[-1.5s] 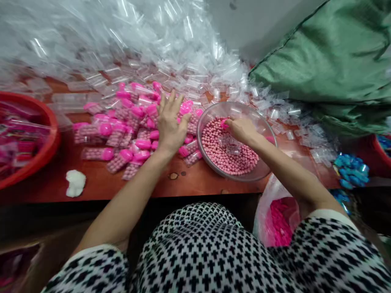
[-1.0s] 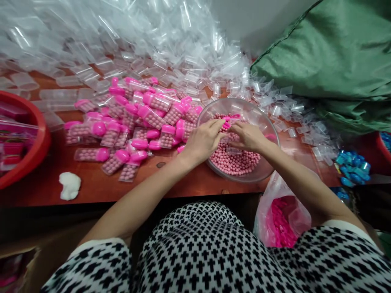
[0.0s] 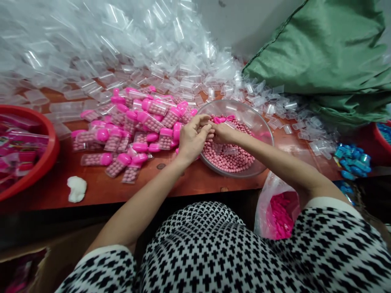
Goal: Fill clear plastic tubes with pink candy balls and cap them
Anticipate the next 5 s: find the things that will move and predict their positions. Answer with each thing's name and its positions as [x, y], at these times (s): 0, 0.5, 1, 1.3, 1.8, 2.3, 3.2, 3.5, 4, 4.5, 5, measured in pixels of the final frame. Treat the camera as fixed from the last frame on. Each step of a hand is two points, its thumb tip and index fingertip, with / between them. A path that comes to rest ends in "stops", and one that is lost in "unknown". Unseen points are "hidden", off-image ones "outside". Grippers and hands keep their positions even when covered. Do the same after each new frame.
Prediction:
clear plastic tube: [212, 133] [226, 126] [229, 127] [224, 128] [217, 120] [216, 121] [225, 133] [228, 137] [226, 143] [224, 135] [223, 139]
pink flip-top cap: hidden hidden hidden hidden [232, 118] [232, 120] [251, 131] [245, 137] [239, 142] [243, 136] [236, 139]
left hand: [211, 125]/[210, 118] [226, 135]/[227, 126] [231, 130]/[230, 122] [230, 129]/[227, 123] [220, 122]/[219, 114] [219, 121]/[217, 116] [233, 133]/[231, 131] [234, 140]/[238, 134] [231, 145]/[237, 141] [234, 137]/[234, 130] [230, 138]/[235, 134]
right hand: [212, 138]/[205, 131] [227, 137]/[228, 119] [236, 133]/[230, 123] [234, 151]/[230, 149] [233, 127]/[230, 128] [233, 130]/[234, 133] [241, 135]/[239, 126] [234, 142]/[237, 137] [232, 147]/[238, 147] [252, 133]/[247, 129] [233, 134]/[227, 136]

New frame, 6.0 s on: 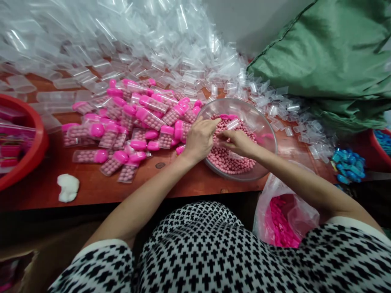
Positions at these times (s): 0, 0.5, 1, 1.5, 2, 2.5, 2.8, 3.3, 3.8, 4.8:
clear plastic tube: [219, 138] [216, 140] [235, 129] [221, 121] [220, 124] [228, 128] [232, 128] [232, 134] [229, 139] [230, 147]
pink flip-top cap: [227, 117] [227, 117] [227, 117] [227, 116] [236, 116] [235, 132] [243, 127] [245, 130] [238, 138] [239, 146]
left hand: [214, 129]/[224, 120] [212, 126]/[220, 117] [240, 136]/[239, 131] [227, 120]/[220, 116] [229, 119]/[222, 119] [238, 129]/[229, 125] [238, 130]/[231, 125] [238, 133]/[237, 129] [238, 142]/[242, 137] [236, 148]/[241, 143]
right hand: [222, 144]/[218, 140] [214, 145]/[213, 142] [241, 138]/[240, 123] [230, 118]/[227, 116] [239, 114]/[243, 103] [232, 139]/[232, 127] [239, 132]/[239, 125] [247, 134]/[243, 125] [240, 143]/[242, 143] [240, 150]/[244, 150]

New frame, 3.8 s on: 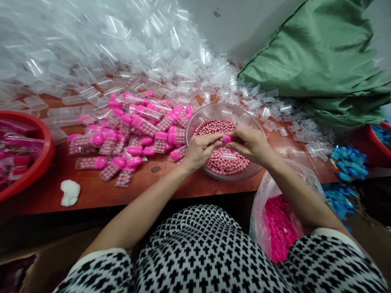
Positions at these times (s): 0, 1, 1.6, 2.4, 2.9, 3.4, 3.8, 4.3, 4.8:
clear plastic tube: [218, 141] [221, 148] [213, 134] [216, 138] [155, 103] stops
pink flip-top cap: [227, 139] [229, 147] [224, 128] [226, 135] [168, 105] [168, 112] stops
clear plastic tube: hidden [223, 135] hidden hidden [226, 138] [228, 129] [208, 136] [227, 136] [222, 141]
left hand: [225, 142]/[229, 138] [225, 148]/[230, 144] [219, 132]/[220, 126] [220, 139]/[224, 136] [173, 98]/[162, 80] [206, 128]/[211, 120] [203, 128]/[207, 118] [227, 143]/[229, 139] [229, 142]/[226, 137]
right hand: [226, 143]/[229, 143] [228, 150]/[233, 150] [239, 135]/[236, 123] [224, 135]/[221, 136] [228, 135]/[232, 135] [226, 131]/[225, 134] [208, 145]/[211, 141] [229, 143]/[225, 132] [225, 149]/[227, 144]

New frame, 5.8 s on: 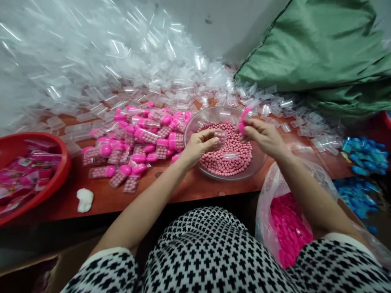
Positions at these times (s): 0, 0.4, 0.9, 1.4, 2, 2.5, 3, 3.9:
clear plastic tube: [217, 137] [218, 140] [217, 146] [216, 149] [214, 140] [211, 139] [167, 122] hidden
pink flip-top cap: [243, 121] [229, 122] [228, 138] [224, 140] [221, 133] [216, 131] [177, 119] hidden
clear plastic tube: [230, 157] [230, 157] [230, 157] hidden hidden hidden [232, 155] [234, 139]
left hand: [224, 139]/[224, 133] [223, 143]/[227, 139] [221, 147]/[226, 144] [219, 151]/[225, 147] [217, 140]/[220, 138] [216, 139]/[219, 136] [192, 120]/[186, 109] [215, 140]/[216, 131]
right hand: [245, 129]/[240, 127] [226, 137]/[224, 132] [226, 147]/[228, 148] [223, 149]/[227, 152] [217, 150]/[217, 125] [210, 147]/[213, 125] [236, 156]/[233, 151] [233, 141]/[232, 144]

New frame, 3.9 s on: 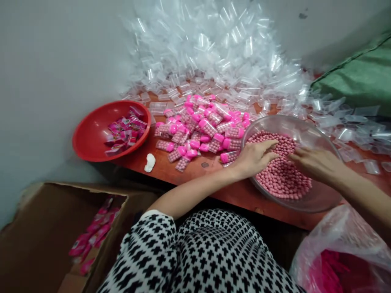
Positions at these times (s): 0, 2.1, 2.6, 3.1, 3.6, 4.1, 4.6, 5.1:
clear plastic tube: [293, 156] hidden hidden [283, 159] [281, 151] [279, 152] [283, 155] [285, 154]
handful of pink caps: hidden [306, 263] [326, 280] [308, 223] [288, 156] stops
pink flip-top cap: hidden [315, 166] [315, 166] hidden hidden hidden [359, 170] [306, 160]
right hand: [292, 159]/[289, 161] [296, 236]/[299, 240] [325, 267]/[326, 269] unknown

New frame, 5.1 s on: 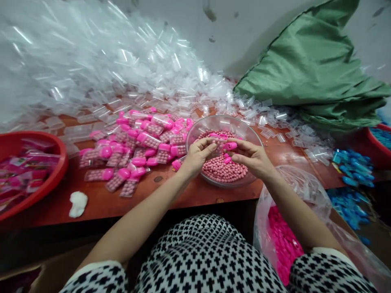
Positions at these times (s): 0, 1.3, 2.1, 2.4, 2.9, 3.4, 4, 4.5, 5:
clear plastic tube: [218, 146] [216, 150] [211, 150] [211, 150] [214, 154] [192, 141] [169, 128] hidden hidden
pink flip-top cap: [231, 146] [225, 145] [220, 142] [225, 144] [224, 152] [195, 137] [165, 121] stops
clear plastic tube: hidden hidden hidden hidden hidden [247, 128] [229, 154] [210, 149] [222, 144]
left hand: [221, 145]/[219, 141] [221, 151]/[224, 143] [217, 147]/[219, 141] [218, 149]/[220, 142] [218, 155]/[224, 153] unknown
right hand: [230, 157]/[226, 143] [226, 149]/[221, 143] [222, 150]/[220, 136] [238, 146]/[233, 140] [221, 148]/[218, 151] [236, 135]/[238, 131] [227, 156]/[226, 154] [205, 154]/[209, 148] [223, 150]/[220, 138]

